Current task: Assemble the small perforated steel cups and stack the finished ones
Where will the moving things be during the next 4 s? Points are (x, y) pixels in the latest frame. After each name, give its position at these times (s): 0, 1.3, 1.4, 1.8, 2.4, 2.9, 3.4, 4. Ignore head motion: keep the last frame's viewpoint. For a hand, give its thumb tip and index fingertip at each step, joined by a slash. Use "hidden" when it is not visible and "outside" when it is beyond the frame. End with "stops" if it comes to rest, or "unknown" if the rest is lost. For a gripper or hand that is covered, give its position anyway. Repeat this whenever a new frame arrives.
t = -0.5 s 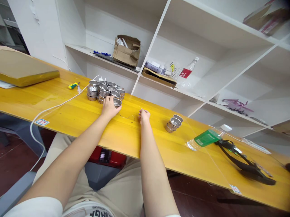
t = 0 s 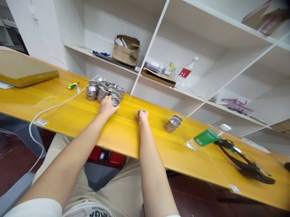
small perforated steel cup: (115, 101) (132, 114) (130, 110) (128, 110) (129, 114) stops
left hand: (118, 105)/(113, 97) (137, 117)/(131, 111) (135, 112)/(130, 109) (133, 112)/(128, 109) (129, 119)/(131, 110) stops
right hand: (139, 109)/(140, 110) (142, 108)/(143, 114) (143, 108)/(143, 114) (149, 109)/(148, 113) (136, 105)/(137, 111) (134, 105)/(135, 112) (133, 105)/(134, 111) (131, 107)/(133, 112)

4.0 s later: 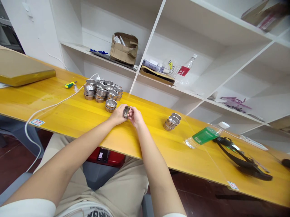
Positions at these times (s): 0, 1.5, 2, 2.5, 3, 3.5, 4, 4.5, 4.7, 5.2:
small perforated steel cup: (126, 112) (129, 111) (127, 111) (142, 113) (146, 114) stops
left hand: (129, 117)/(129, 109) (128, 115)/(128, 107) (130, 116)/(127, 106) (127, 115)/(129, 115) (126, 115)/(128, 118) (130, 121)/(133, 120) (125, 118)/(125, 120) (125, 124)/(126, 122) (124, 126)/(125, 123) (127, 116)/(123, 116)
right hand: (129, 106)/(131, 111) (128, 106)/(129, 110) (127, 109)/(129, 111) (145, 114)/(145, 114) (152, 114)/(153, 112) (146, 110)/(147, 106) (137, 109)/(136, 108) (133, 110)/(132, 110) (133, 110)/(132, 110) (130, 114)/(126, 112)

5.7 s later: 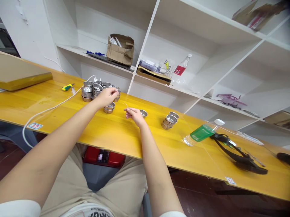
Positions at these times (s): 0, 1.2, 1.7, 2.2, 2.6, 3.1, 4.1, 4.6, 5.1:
small perforated steel cup: (109, 107) (110, 106) (111, 106) (110, 104) (127, 112) (123, 114) (123, 114) (123, 114) (124, 116)
left hand: (118, 96)/(118, 98) (113, 109)/(108, 102) (116, 110)/(108, 103) (114, 108)/(109, 98) (128, 118)/(126, 106) (125, 119)/(124, 109) (125, 120)/(124, 108) (125, 120)/(125, 109) (126, 122)/(128, 111)
right hand: (126, 109)/(125, 111) (131, 104)/(130, 114) (129, 105)/(127, 115) (129, 104)/(129, 114) (139, 102)/(135, 109) (128, 107)/(128, 111) (128, 109)/(128, 112) (128, 109)/(128, 113) (127, 111)/(131, 115)

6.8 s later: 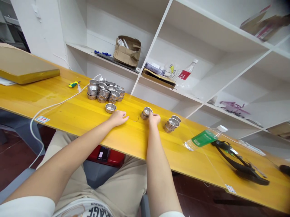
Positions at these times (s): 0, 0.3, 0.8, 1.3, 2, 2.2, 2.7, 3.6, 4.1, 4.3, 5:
small perforated steel cup: (111, 108) (111, 108) (111, 108) (115, 109) (122, 111) (123, 112) (124, 112) stops
left hand: (128, 117)/(123, 119) (128, 119)/(122, 121) (127, 113)/(126, 113) (117, 111)/(115, 104) (123, 116)/(122, 105) (124, 116)/(123, 105) (125, 118)/(125, 107) (127, 119)/(128, 108) stops
right hand: (151, 112)/(151, 114) (150, 113)/(151, 115) (139, 114)/(141, 117) (133, 120)/(134, 119) (131, 115)/(132, 115) (131, 112)/(132, 111) (133, 106)/(133, 110) (129, 109)/(130, 113) (128, 109)/(130, 114) (128, 109)/(130, 114) (127, 111)/(129, 113)

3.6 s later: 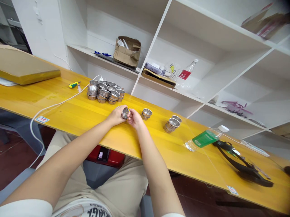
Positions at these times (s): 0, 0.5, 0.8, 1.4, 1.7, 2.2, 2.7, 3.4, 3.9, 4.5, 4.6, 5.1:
left hand: (127, 119)/(128, 108) (127, 119)/(128, 108) (128, 119)/(128, 108) (128, 118)/(127, 106) (128, 119)/(128, 111) (127, 117)/(126, 111) (128, 117)/(126, 111) (128, 117)/(125, 111) (126, 115)/(126, 115) (125, 111)/(125, 111) stops
right hand: (129, 109)/(130, 113) (128, 110)/(130, 114) (128, 109)/(129, 114) (127, 111)/(129, 114) (129, 113)/(131, 115) (137, 113)/(137, 108) (136, 111)/(135, 109) (136, 111)/(134, 110) (131, 107)/(128, 106) (122, 110)/(124, 101) stops

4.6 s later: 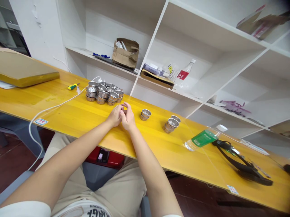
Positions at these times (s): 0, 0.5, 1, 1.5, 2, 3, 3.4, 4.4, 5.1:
small perforated steel cup: (145, 117) (145, 117) (145, 117) hidden hidden (132, 115) (132, 115) (131, 114) hidden
small perforated steel cup: (146, 113) (146, 113) (146, 113) (145, 112) (141, 112) (132, 111) (133, 111) (132, 111) (127, 112)
left hand: (124, 112)/(123, 112) (125, 112)/(124, 112) (125, 111)/(125, 111) (127, 119)/(125, 117) (127, 119)/(124, 118) (125, 119)/(123, 114) (125, 119)/(123, 113) (124, 117)/(124, 112) (126, 114)/(124, 105)
right hand: (121, 111)/(123, 103) (122, 111)/(124, 103) (125, 109)/(127, 102) (142, 113)/(144, 112) (138, 112)/(142, 111) (129, 114)/(134, 110) (129, 114)/(134, 111) (128, 114)/(133, 110) (119, 119)/(124, 107)

